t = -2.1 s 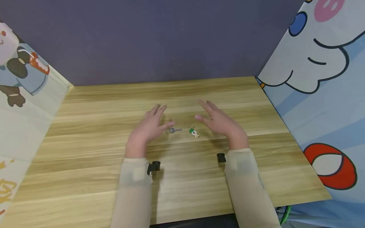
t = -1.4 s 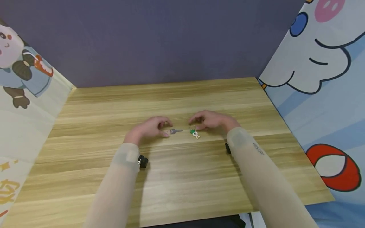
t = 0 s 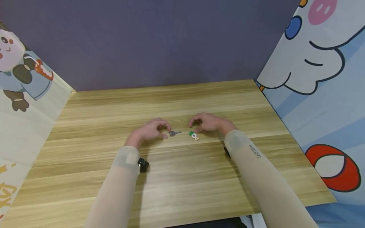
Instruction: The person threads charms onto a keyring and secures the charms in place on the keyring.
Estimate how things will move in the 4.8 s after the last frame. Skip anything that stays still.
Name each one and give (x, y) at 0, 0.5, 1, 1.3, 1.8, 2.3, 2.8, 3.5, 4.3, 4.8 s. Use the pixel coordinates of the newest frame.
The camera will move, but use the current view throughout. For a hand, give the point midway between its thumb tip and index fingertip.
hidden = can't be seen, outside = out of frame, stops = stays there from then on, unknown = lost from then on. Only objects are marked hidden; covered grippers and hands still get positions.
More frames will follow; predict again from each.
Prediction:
small silver key: (174, 133) (173, 134) (173, 134) (173, 134) (173, 134) (171, 134) (170, 119) (180, 121) (185, 124) (187, 125)
green and white charm with keyring: (193, 135) (193, 135) (193, 135) (193, 135) (194, 135) (194, 135) (200, 127) (200, 126) hidden hidden
left hand: (170, 135) (169, 135) (170, 136) (170, 133) (169, 133) (166, 131) (168, 117) (179, 119) (185, 122) (185, 123)
right hand: (193, 130) (195, 130) (196, 130) (196, 130) (195, 130) (196, 129) (196, 115) (192, 115) (189, 121) (189, 121)

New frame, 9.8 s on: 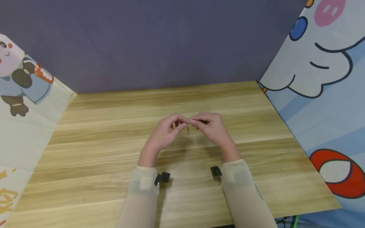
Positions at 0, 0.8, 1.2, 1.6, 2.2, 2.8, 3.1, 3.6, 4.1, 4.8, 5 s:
right hand: (191, 122) (188, 124) (188, 123) (189, 122) (188, 125) (188, 124) (189, 124) (188, 126) (188, 129) stops

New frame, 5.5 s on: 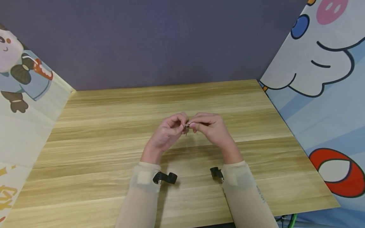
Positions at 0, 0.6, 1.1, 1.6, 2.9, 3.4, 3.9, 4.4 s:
small silver key: (186, 131) (189, 127) (191, 123) (188, 119) (190, 123) (193, 126) (192, 129) (189, 130)
left hand: (185, 127) (189, 122) (190, 117) (186, 117) (190, 117) (192, 121) (191, 125) (189, 126)
right hand: (190, 126) (194, 122) (195, 118) (192, 118) (196, 118) (197, 120) (195, 124) (193, 124)

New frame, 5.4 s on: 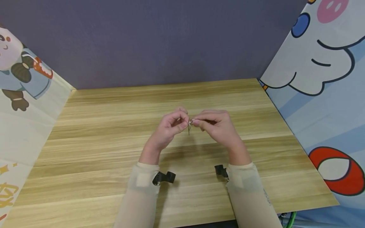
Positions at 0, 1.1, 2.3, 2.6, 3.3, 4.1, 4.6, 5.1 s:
small silver key: (189, 129) (189, 126) (188, 127) (188, 127) (185, 128) (175, 127) (176, 131) (177, 134)
green and white charm with keyring: hidden hidden hidden hidden hidden (208, 127) (203, 127) (204, 134)
left hand: (190, 125) (188, 123) (188, 123) (187, 124) (185, 123) (185, 131) (181, 136) (183, 134)
right hand: (194, 123) (194, 122) (193, 123) (193, 124) (194, 123) (197, 130) (199, 132) (202, 137)

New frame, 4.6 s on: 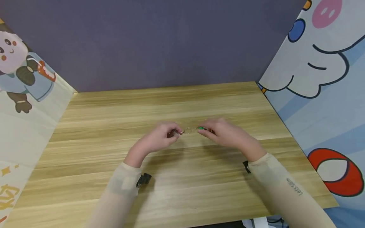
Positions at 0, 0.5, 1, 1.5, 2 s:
small silver key: (177, 132) (178, 136) (179, 134) (175, 136) (173, 139)
green and white charm with keyring: (204, 129) (204, 135) (208, 133) (202, 134) (199, 137)
right hand: (200, 133) (202, 138) (206, 137) (200, 138) (197, 141)

